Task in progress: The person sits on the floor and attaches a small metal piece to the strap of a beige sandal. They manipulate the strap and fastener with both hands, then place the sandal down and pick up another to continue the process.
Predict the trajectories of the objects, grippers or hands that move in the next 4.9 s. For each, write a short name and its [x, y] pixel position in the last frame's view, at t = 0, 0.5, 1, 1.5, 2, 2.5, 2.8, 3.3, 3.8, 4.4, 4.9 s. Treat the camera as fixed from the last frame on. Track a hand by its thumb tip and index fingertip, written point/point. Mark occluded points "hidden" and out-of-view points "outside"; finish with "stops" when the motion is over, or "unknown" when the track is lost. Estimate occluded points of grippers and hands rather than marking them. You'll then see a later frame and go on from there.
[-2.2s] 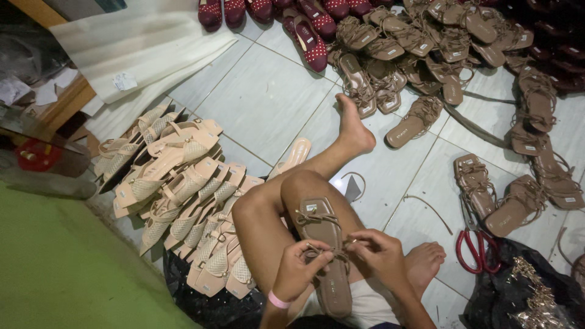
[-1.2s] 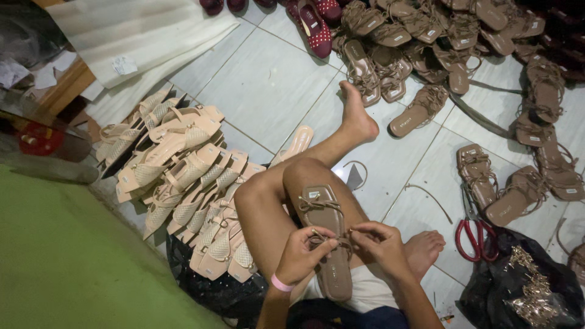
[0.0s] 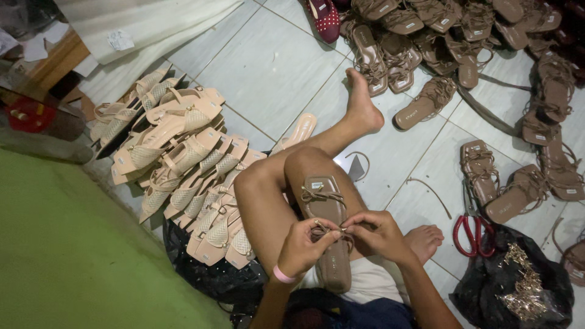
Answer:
brown strappy sandal: [327, 233] [327, 234] [327, 233] [327, 235] [327, 234] [328, 234] [326, 231] [324, 226] [341, 214] [522, 208] [521, 200]
left hand: [338, 234]/[339, 231] [339, 235]/[340, 232] [336, 236]/[336, 229] [338, 233]/[338, 227] [337, 231]/[336, 225] [339, 231]/[336, 227] [338, 228]/[336, 224] [330, 221]/[325, 206] [351, 235]/[341, 199] [357, 65]/[386, 64] [361, 75]/[365, 74]
right hand: [350, 229]/[346, 226] [348, 232]/[345, 225] [348, 227]/[345, 222] [349, 229]/[346, 224] [347, 223]/[343, 219] [351, 223]/[347, 221] [346, 223]/[345, 223] [343, 236]/[344, 211] [366, 217]/[370, 201] [543, 221]/[564, 220] [529, 215]/[565, 217]

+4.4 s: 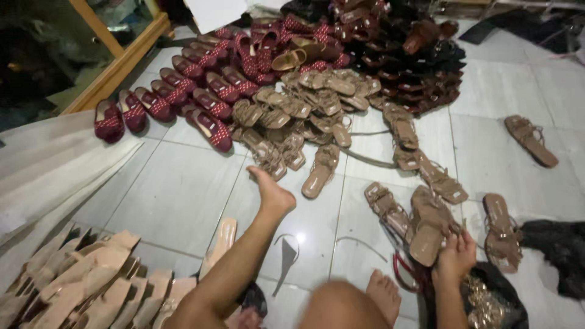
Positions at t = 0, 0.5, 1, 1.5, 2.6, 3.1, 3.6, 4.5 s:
brown strappy sandal: [264, 154] [264, 154] [256, 155] [257, 162] [320, 308] [320, 307] [322, 294] [326, 296]
left hand: [248, 164]/[275, 153] [259, 168]/[266, 164] [264, 172]/[257, 162] [248, 163]/[250, 165] [322, 300]/[314, 288] [332, 301]/[325, 294] [325, 287]/[321, 282] [322, 290]/[321, 281]
right hand: [453, 228]/[466, 220] [446, 225]/[469, 215] [434, 254]/[439, 250] [400, 265]/[398, 259] [362, 277]/[355, 274] [360, 276]/[353, 274] [346, 278]/[346, 268] [327, 288]/[324, 282]

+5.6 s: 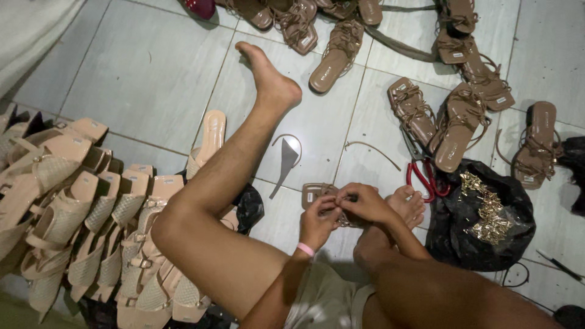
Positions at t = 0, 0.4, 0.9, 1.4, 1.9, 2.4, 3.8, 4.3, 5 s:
small gold metal piece: hidden hidden hidden hidden hidden [465, 175] [341, 195] [340, 197] hidden
left hand: [336, 210]/[334, 200] [334, 204]/[330, 191] [327, 204]/[323, 196] [327, 198]/[324, 192] [329, 203]/[329, 199] [340, 198]/[340, 198] [337, 200]/[338, 197] [336, 202]/[337, 198] [342, 206]/[339, 202]
right hand: [339, 202]/[337, 199] [331, 195]/[329, 193] [328, 197]/[329, 197] [375, 172]/[372, 169] [462, 176]/[474, 174] [475, 164]/[479, 165] [335, 199]/[336, 197] [338, 201]/[340, 200] [340, 201]/[340, 199]

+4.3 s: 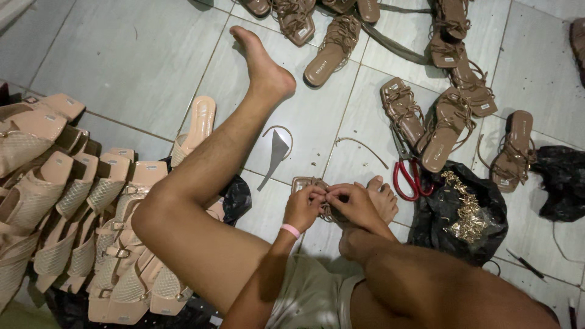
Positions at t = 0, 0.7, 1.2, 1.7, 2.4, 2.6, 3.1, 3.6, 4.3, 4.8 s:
right hand: [326, 197]/[327, 195] [328, 196]/[327, 194] [330, 199]/[328, 196] [327, 203]/[326, 199] [327, 208]/[328, 204] stops

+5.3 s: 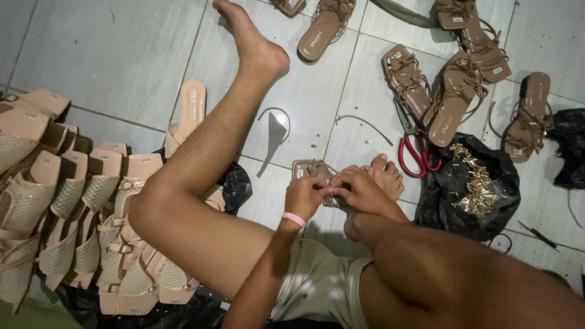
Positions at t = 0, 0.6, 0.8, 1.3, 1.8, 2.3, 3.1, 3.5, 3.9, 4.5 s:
brown strappy sandal: [327, 184] [328, 183] [328, 182] [330, 182] [332, 172] [333, 181] stops
left hand: [333, 189]/[327, 186] [333, 185]/[329, 183] [332, 187]/[327, 183] [332, 181]/[333, 180] [333, 170]/[331, 162] [338, 185]/[338, 181] [338, 184]/[341, 185] [337, 185]/[339, 188] [338, 187]/[338, 189] [340, 190]/[341, 190]
right hand: [330, 193]/[332, 189] [332, 189]/[332, 183] [331, 189]/[331, 182] [336, 187]/[336, 179] [341, 169]/[339, 160] [341, 191]/[343, 175] [345, 192]/[345, 187] [346, 194]/[345, 189] stops

